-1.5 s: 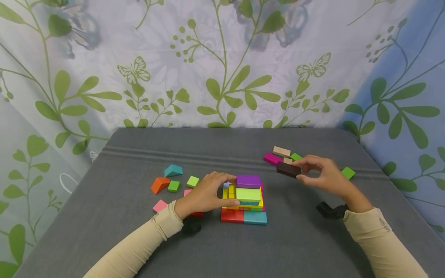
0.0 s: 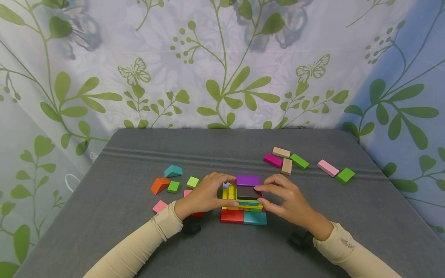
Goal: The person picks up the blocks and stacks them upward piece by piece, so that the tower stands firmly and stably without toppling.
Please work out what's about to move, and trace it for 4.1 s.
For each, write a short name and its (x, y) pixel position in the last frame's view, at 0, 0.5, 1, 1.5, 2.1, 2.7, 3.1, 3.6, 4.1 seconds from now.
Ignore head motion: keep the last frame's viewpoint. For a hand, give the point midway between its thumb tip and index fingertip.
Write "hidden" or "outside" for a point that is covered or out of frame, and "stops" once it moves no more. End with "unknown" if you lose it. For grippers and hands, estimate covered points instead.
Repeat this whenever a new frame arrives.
natural wood rectangular block: (287, 166) (287, 166) (287, 166) (287, 167) (283, 176) (265, 169) (252, 176) (248, 178) (248, 177)
right hand: (261, 195) (261, 188) (276, 172) (293, 165) (295, 178) (278, 175) (266, 180) (262, 181) (271, 167)

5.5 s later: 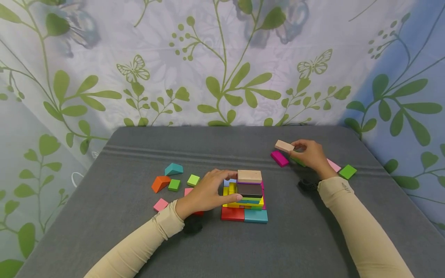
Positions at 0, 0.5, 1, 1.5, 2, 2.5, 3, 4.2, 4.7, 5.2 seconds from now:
natural wood rectangular block: (284, 147) (278, 152) (264, 171) (252, 190) (250, 188) stops
magenta rectangular block: (280, 158) (280, 158) (280, 158) (280, 158) (280, 158) (280, 158) (280, 158) (270, 156) (255, 162) (248, 172)
right hand: (293, 149) (290, 156) (278, 176) (265, 192) (262, 189) (261, 183) (275, 168) (280, 160) (267, 166) (261, 175)

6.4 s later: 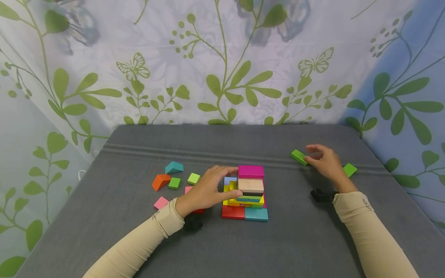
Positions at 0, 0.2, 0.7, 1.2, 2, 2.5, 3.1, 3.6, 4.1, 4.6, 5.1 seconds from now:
green rectangular block: (300, 157) (300, 157) (299, 157) (287, 148) (262, 170) (253, 186) stops
left hand: (242, 183) (243, 183) (242, 183) (242, 183) (242, 183) (242, 182) (242, 183) (243, 178) (243, 178) (241, 178) (222, 172)
right hand: (309, 153) (310, 156) (309, 159) (297, 152) (274, 174) (268, 190) (265, 187) (264, 180) stops

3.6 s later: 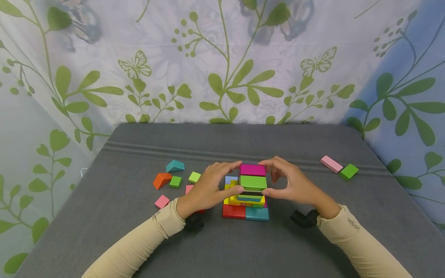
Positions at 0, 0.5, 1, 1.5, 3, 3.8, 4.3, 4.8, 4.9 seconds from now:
light lime square block: (195, 178) (195, 178) (195, 178) hidden (243, 166) (247, 168) stops
left hand: (244, 177) (244, 177) (242, 177) (223, 172) (243, 168) (248, 168) (217, 183) (209, 196) (211, 194)

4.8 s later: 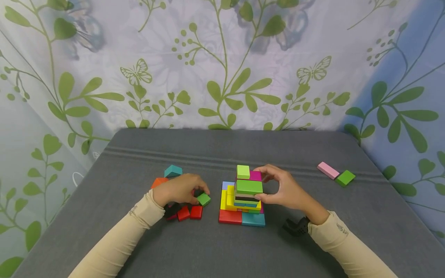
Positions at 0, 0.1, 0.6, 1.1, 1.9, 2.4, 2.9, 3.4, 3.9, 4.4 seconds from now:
green square block: (203, 198) (206, 196) (229, 157) (259, 168) (257, 173) stops
pink square block: (188, 196) (188, 196) (188, 196) (188, 196) (188, 196) (188, 196) (188, 196) (188, 196) (199, 183) (232, 180)
left hand: (206, 200) (209, 198) (231, 161) (260, 171) (258, 175) (253, 174) (236, 171) (193, 191) (202, 187) (235, 182)

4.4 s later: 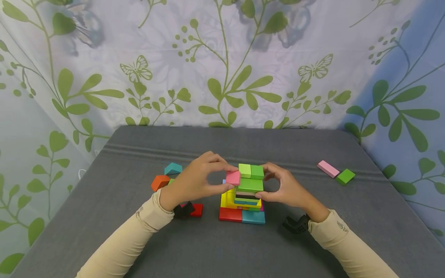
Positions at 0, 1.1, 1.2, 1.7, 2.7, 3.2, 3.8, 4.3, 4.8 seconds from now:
pink square block: (233, 178) (244, 180) stops
green square block: (171, 181) (171, 181) (171, 181) (171, 181) (173, 183) (174, 184) (197, 187) (230, 168) (259, 181)
left hand: (236, 181) (244, 182) (245, 179) (242, 176) (195, 177) (175, 185) (198, 189) (229, 172) (258, 183)
right hand: (259, 185) (259, 186) (259, 185) (261, 175) (258, 186) stops

